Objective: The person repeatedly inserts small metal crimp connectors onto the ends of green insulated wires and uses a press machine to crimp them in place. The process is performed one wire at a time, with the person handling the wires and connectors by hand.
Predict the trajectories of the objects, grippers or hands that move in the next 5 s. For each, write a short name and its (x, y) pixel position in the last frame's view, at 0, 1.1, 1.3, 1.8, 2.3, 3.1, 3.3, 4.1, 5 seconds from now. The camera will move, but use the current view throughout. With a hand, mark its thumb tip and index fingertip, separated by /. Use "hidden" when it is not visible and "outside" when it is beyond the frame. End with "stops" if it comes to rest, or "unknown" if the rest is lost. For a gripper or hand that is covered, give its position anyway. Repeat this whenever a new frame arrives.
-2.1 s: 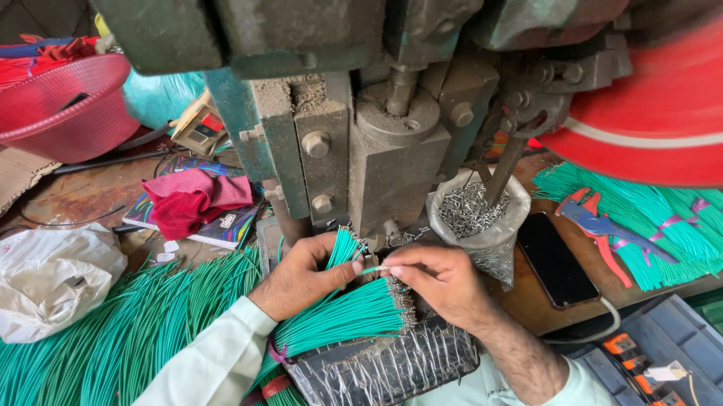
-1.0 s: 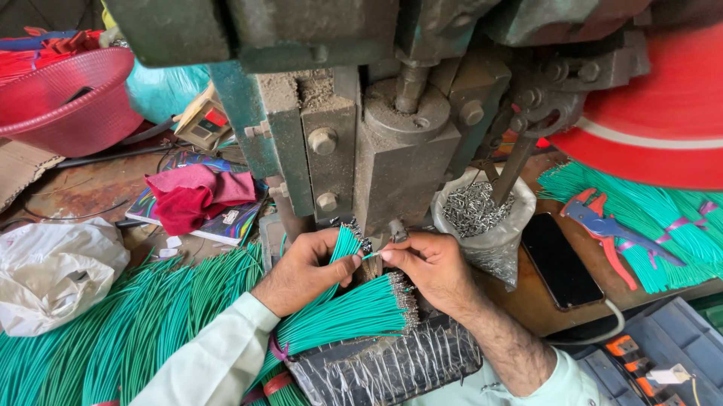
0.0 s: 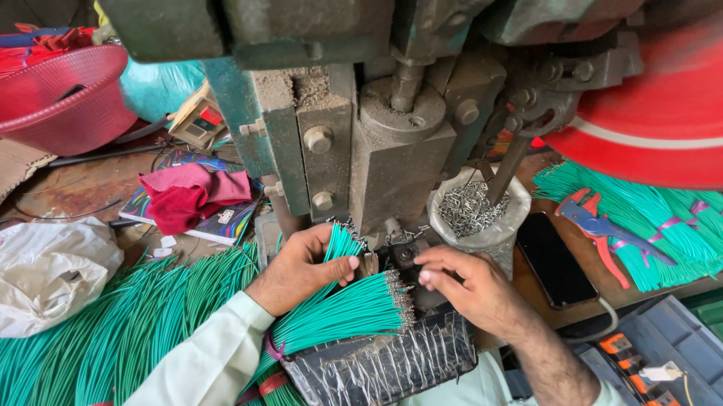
left hand: (355, 261)/(353, 260) (362, 283)/(360, 269) (361, 272)/(363, 267) (351, 253)/(354, 263) (350, 263)/(349, 263) (351, 259)/(353, 260) (359, 272)/(360, 266) (354, 261)/(357, 262) (361, 271)/(362, 263)
right hand: (428, 277)/(417, 261) (455, 231)/(447, 220) (478, 224)/(473, 214) (444, 291)/(436, 288) (433, 260)/(428, 256) (383, 253)/(379, 249) (408, 271)/(400, 264) (389, 253)/(382, 246) (430, 302)/(428, 292)

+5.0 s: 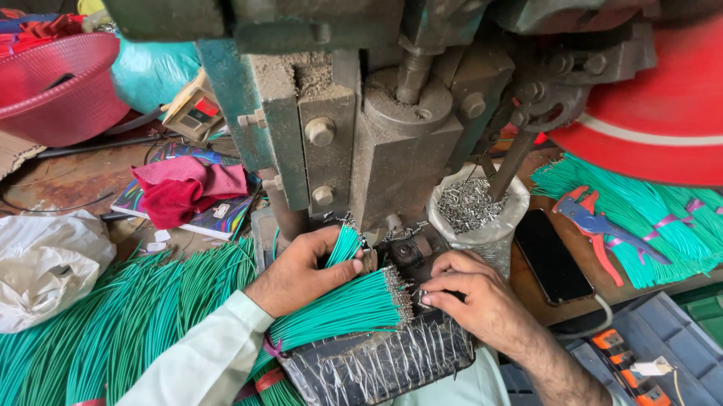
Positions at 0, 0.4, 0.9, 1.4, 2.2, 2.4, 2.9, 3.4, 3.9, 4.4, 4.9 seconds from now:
left hand: (359, 268)/(360, 260) (355, 259)/(353, 263) (353, 256)/(351, 260) (358, 276)/(357, 264) (355, 253)/(351, 263) (355, 256)/(353, 262) (355, 263)/(360, 268) (353, 258)/(354, 257) stops
right hand: (429, 299)/(427, 289) (417, 252)/(408, 246) (382, 250)/(377, 243) (433, 284)/(427, 273) (387, 249)/(379, 243) (384, 252)/(378, 246) (388, 241)/(384, 237) (383, 249)/(380, 246) (382, 251)/(379, 247) (419, 291)/(419, 286) (406, 250)/(398, 244)

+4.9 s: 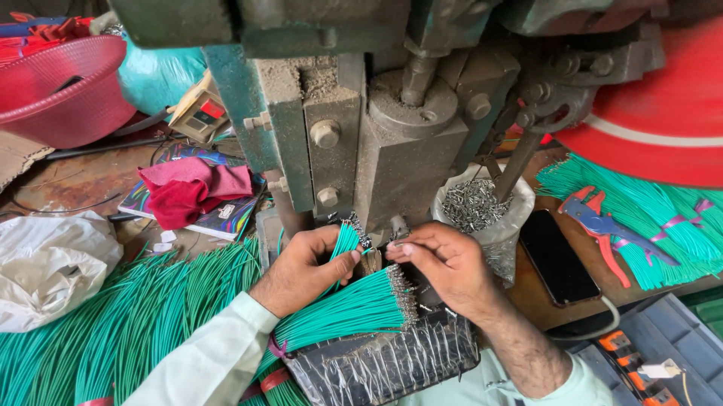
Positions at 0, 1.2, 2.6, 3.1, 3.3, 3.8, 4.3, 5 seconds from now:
left hand: (358, 257)/(355, 263) (356, 259)/(357, 257) (353, 256)/(360, 253) (358, 257)/(355, 264) (359, 256)/(355, 266) (364, 279)/(363, 264) (358, 257)/(356, 259) (357, 257)/(358, 263)
right hand: (411, 251)/(402, 245) (424, 268)/(416, 258) (442, 289)/(438, 281) (392, 250)/(387, 245) (388, 251)/(384, 248) (416, 281)/(408, 273) (410, 248)/(401, 242) (389, 256)/(383, 250)

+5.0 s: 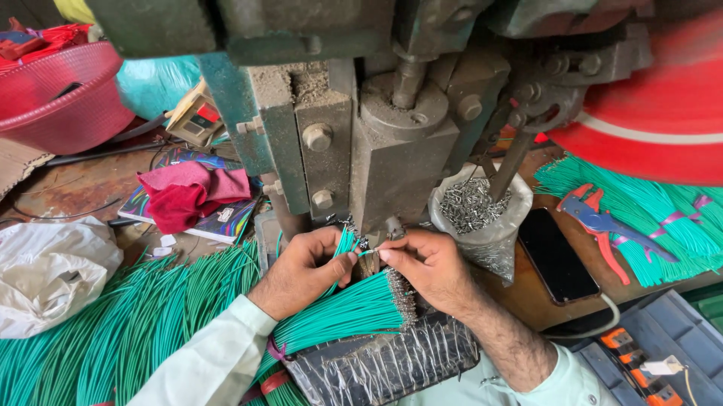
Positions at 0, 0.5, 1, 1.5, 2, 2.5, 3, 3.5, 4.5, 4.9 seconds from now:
bundle of green wires with purple tie: (336, 315) (335, 313) (335, 313) (336, 314) (335, 314) (339, 315) (340, 342) (339, 331) stops
pinch of small metal crimp connectors: hidden hidden hidden hidden hidden hidden (476, 231) (435, 295) (428, 297) (428, 297)
left hand: (355, 258)/(356, 264) (357, 261)/(355, 264) (353, 260)/(353, 264) (349, 260)/(357, 259) (352, 261)/(354, 262) (366, 277)/(362, 271) (368, 323)/(365, 301) (355, 269)/(357, 271) (350, 262)/(351, 260) (351, 259)/(354, 261)
right hand: (387, 256)/(381, 251) (452, 316)/(458, 311) (388, 251)/(383, 247) (385, 251)/(381, 249) (384, 252)/(379, 247) (467, 218)/(464, 207) (468, 228)/(464, 225) (445, 293)/(439, 291) (438, 260)/(430, 256) (394, 249)/(386, 242)

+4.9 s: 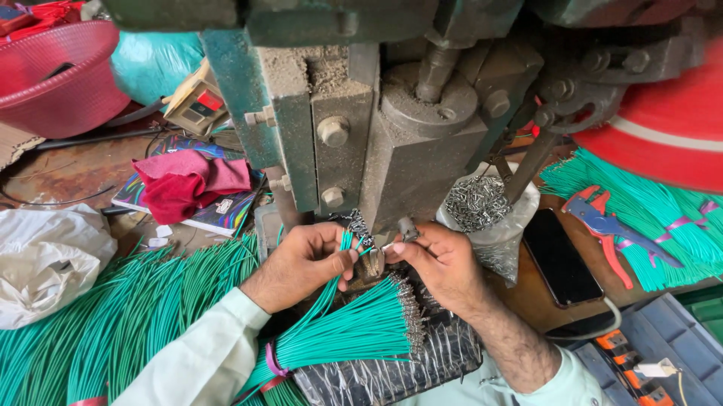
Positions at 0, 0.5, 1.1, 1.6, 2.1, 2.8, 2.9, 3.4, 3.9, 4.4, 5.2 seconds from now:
right hand: (399, 248)/(391, 241) (391, 250)/(385, 242) (429, 269)/(427, 265) (393, 248)/(389, 245) (388, 250)/(385, 246) (429, 298)/(426, 292) (428, 285)/(426, 278) (397, 248)/(390, 244) (394, 260)/(387, 251) (433, 263)/(428, 260) (390, 254)/(386, 247)

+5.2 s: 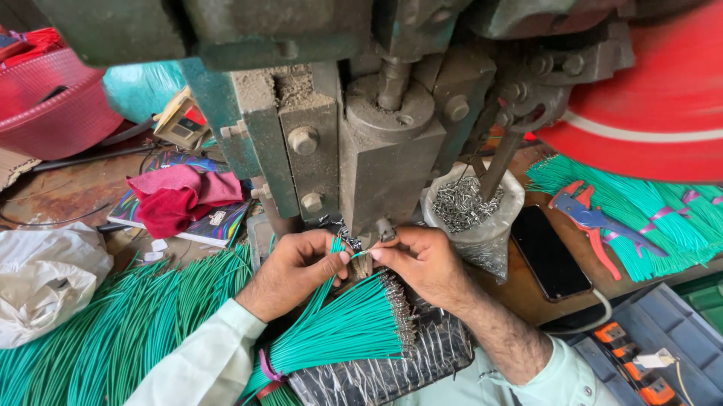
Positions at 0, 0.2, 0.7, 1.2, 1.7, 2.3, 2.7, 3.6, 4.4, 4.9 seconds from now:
right hand: (379, 256)/(374, 250) (418, 261)/(409, 252) (428, 265)/(430, 257) (411, 253)/(403, 250) (380, 249)/(377, 245) (377, 251)/(373, 250) (377, 255)/(374, 251) (387, 251)/(379, 246) (400, 271)/(391, 264) (414, 258)/(408, 250)

